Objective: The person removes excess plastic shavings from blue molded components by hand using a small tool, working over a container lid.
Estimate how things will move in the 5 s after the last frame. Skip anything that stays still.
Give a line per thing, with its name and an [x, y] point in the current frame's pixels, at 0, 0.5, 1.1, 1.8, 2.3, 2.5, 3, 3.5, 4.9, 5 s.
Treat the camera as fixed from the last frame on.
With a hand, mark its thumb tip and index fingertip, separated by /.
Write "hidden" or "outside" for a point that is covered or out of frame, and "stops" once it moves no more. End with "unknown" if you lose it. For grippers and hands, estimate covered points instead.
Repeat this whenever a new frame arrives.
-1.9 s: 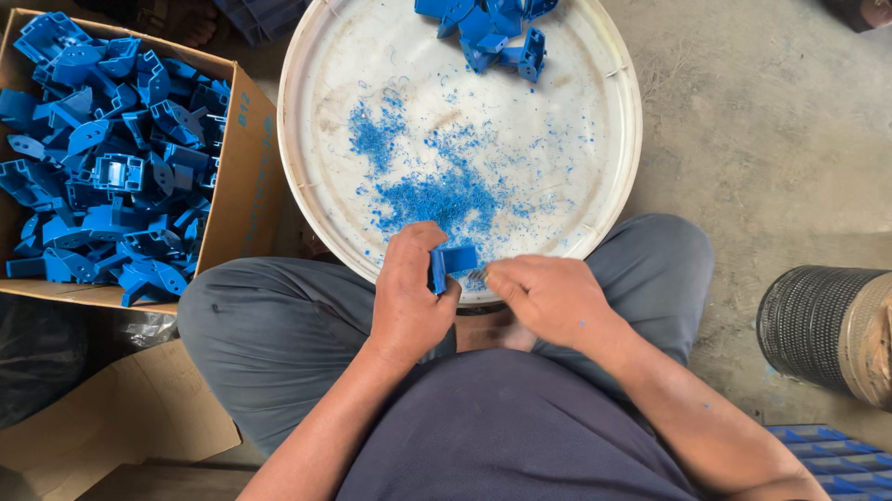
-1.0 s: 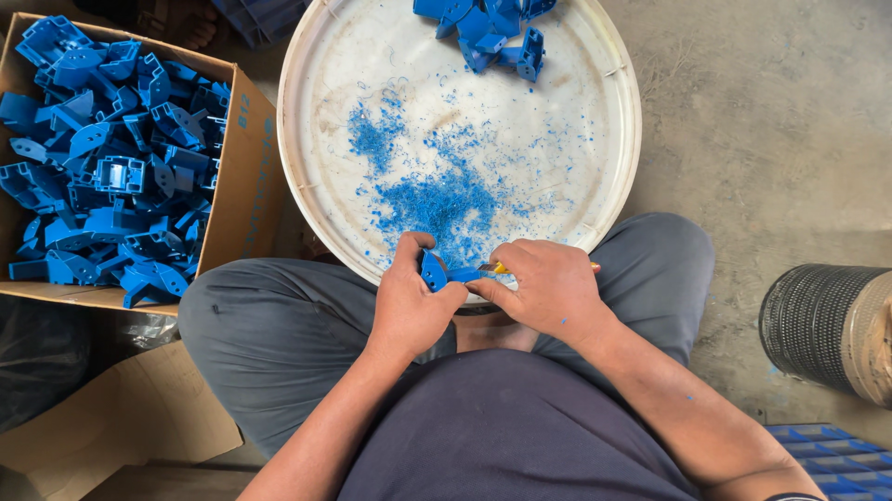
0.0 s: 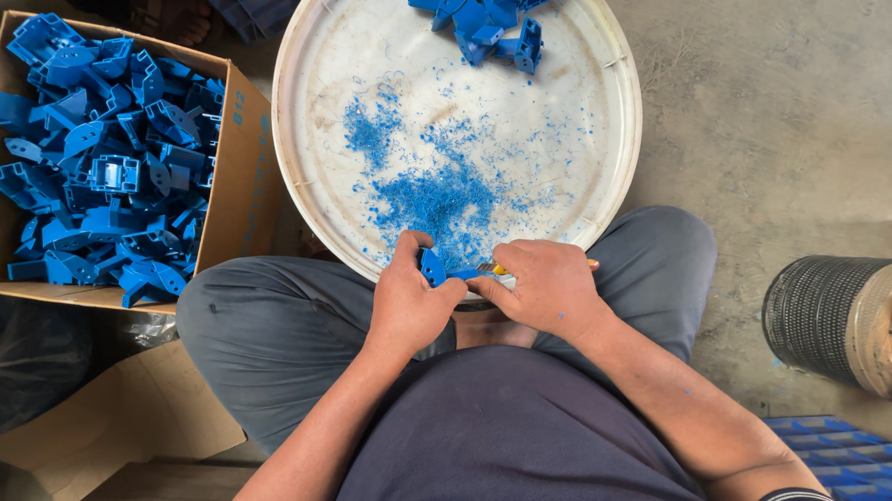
blue molded plastic part: [442, 271] [437, 267] [444, 275] [445, 276] [444, 272] [446, 271] [463, 260] [326, 227] hidden hidden
blue molded plastic part: [524, 47] [524, 47] [524, 47] [524, 47] [524, 47] [524, 47] [524, 47] [524, 47] [524, 47] [544, 58]
small yellow-handled knife: [500, 270] [499, 273] [497, 266] [499, 267] [499, 266] [505, 249] [510, 241] [520, 251] [608, 215] [596, 227]
left hand: [454, 282]/[429, 244] [456, 273]/[433, 238] [455, 282]/[457, 246] [454, 280]/[460, 247] [454, 276]/[462, 241] [454, 270]/[464, 242] [468, 252]/[479, 236] [351, 215]/[322, 191] [575, 46]/[538, 68] [567, 57]/[537, 86]
right hand: [470, 285]/[506, 272] [469, 284]/[505, 277] [462, 283]/[501, 276] [463, 281]/[505, 278] [461, 277]/[499, 280] [468, 273]/[494, 261] [482, 250]/[478, 241] [499, 217]/[490, 204] [569, 235]/[547, 219] [553, 244]/[543, 236]

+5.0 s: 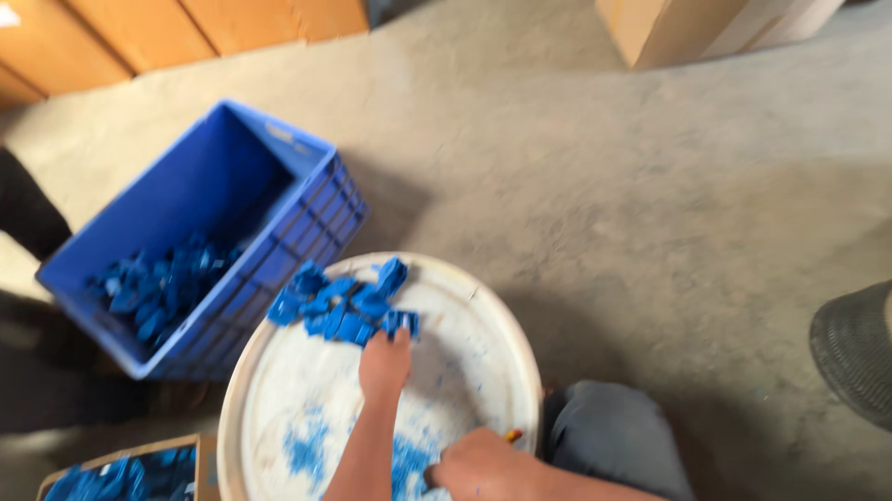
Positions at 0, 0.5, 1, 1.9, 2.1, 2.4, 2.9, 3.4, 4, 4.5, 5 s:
blue molded plastic part: [401, 324] [353, 459] outside outside outside outside outside outside outside outside outside
small yellow-handled knife: [491, 448] [464, 460] outside outside outside outside outside outside outside outside outside
left hand: [404, 326]/[401, 349] [340, 448]/[339, 441] outside/[340, 500] outside outside outside outside outside outside outside outside
right hand: [458, 489]/[447, 485] [437, 475]/[423, 465] outside outside outside outside outside outside outside outside outside

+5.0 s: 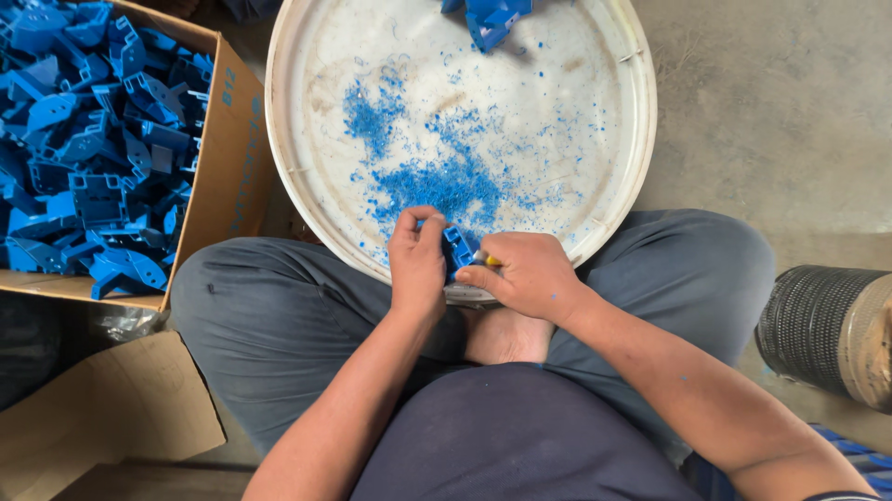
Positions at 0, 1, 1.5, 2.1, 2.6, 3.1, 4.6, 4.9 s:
left hand: [437, 217]/[440, 214] [447, 224]/[459, 239] [452, 225]/[460, 241] [441, 224]/[458, 240] [457, 232]/[468, 240] [456, 230]/[465, 236] [457, 235]/[459, 239] [451, 226]/[459, 235]
right hand: [458, 275]/[488, 267] [455, 281]/[489, 247] [453, 280]/[490, 255] [463, 272]/[500, 259] [469, 267]/[502, 250] [469, 264]/[503, 263] [466, 263]/[504, 263] [462, 292]/[491, 245]

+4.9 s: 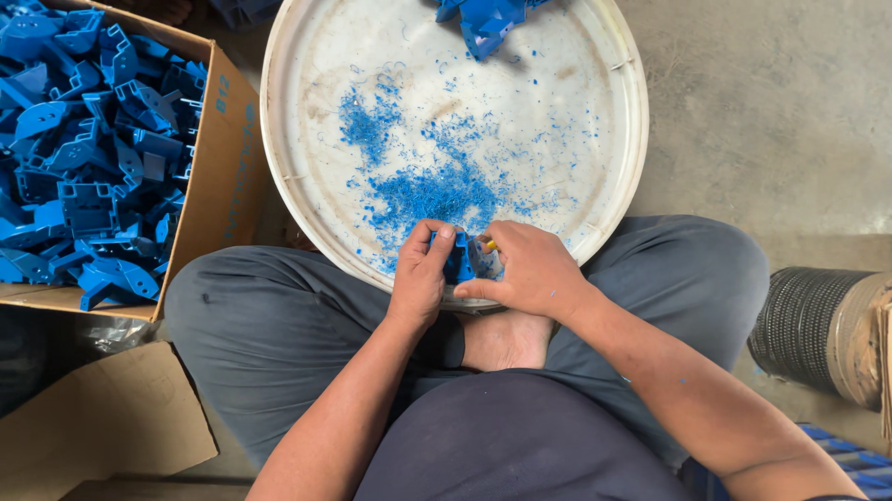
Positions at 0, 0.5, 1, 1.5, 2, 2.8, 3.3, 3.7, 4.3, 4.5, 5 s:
small yellow-handled knife: [491, 245] [486, 250] [485, 256] [484, 250] [484, 262] [482, 262] [484, 272] [499, 241] [482, 251] stops
right hand: [459, 294]/[488, 247] [456, 306]/[492, 255] [456, 299]/[487, 260] [454, 300]/[489, 255] [453, 303]/[488, 267] [451, 301]/[490, 270] [449, 296]/[491, 283] [479, 252]/[489, 245] [473, 264]/[465, 248] stops

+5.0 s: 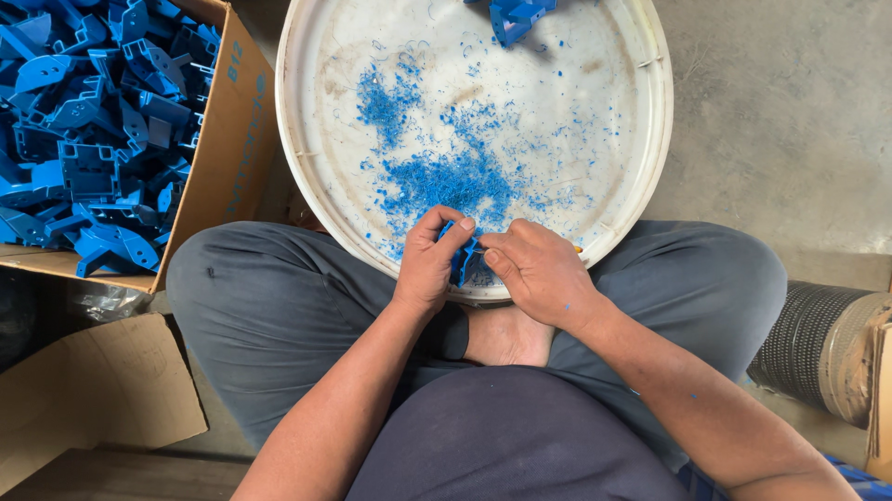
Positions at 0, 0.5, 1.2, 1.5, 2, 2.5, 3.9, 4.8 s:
blue molded plastic part: [463, 255] [462, 255] [462, 254] [461, 252] [459, 242] [462, 254] [451, 227] [428, 247]
small yellow-handled knife: [499, 248] [499, 249] [497, 250] [498, 250] [508, 221] [509, 238] [512, 247] [485, 268]
left hand: [470, 223]/[467, 230] [468, 223]/[463, 229] [470, 224]/[465, 228] [470, 223]/[466, 229] [456, 217]/[453, 202] [452, 214]/[461, 225] [440, 199]/[435, 198] [434, 231]/[427, 218]
right hand: [487, 255]/[481, 242] [487, 255]/[481, 246] [487, 255]/[483, 246] [483, 256]/[481, 241] [507, 227]/[495, 214] [487, 231]/[494, 221] [476, 274]/[490, 239] [438, 291]/[482, 268]

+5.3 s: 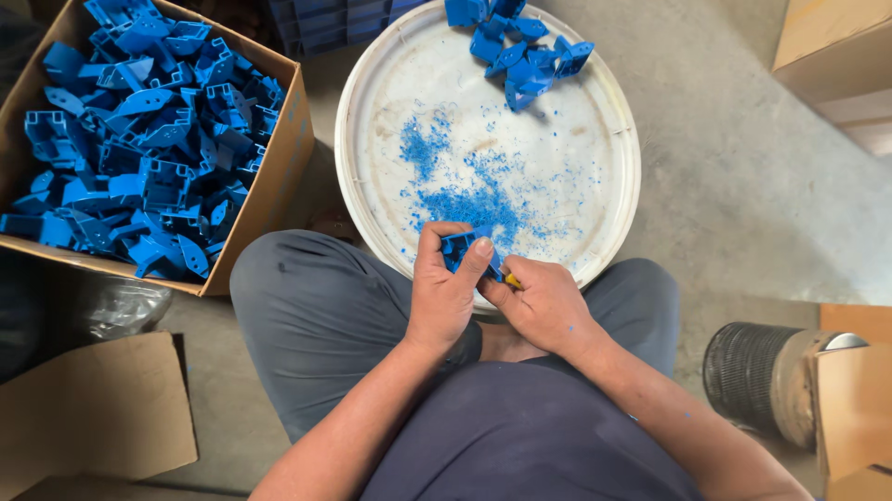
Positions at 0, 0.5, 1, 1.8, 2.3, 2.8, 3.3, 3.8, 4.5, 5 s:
blue molded plastic part: [471, 256] [485, 255] [500, 256] [500, 257] [498, 258] [498, 258] [497, 261] [494, 267] [494, 274] [502, 263]
small yellow-handled knife: [513, 280] [526, 265] [533, 267] [534, 268] [532, 270] [532, 270] [524, 279] [528, 275] [527, 295] [534, 275]
left hand: [485, 244]/[469, 239] [489, 222]/[472, 233] [502, 219]/[482, 241] [510, 223]/[483, 248] [508, 223]/[482, 248] [508, 224]/[481, 248] [512, 231]/[482, 252] [507, 230]/[479, 253] [507, 237]/[480, 258] [498, 231]/[493, 225]
right hand: [479, 285]/[513, 289] [495, 291]/[518, 274] [506, 287]/[525, 275] [506, 291]/[527, 273] [506, 293]/[526, 276] [506, 291]/[524, 276] [502, 295]/[521, 282] [497, 312]/[520, 274] [491, 321]/[531, 298] [507, 285]/[521, 277]

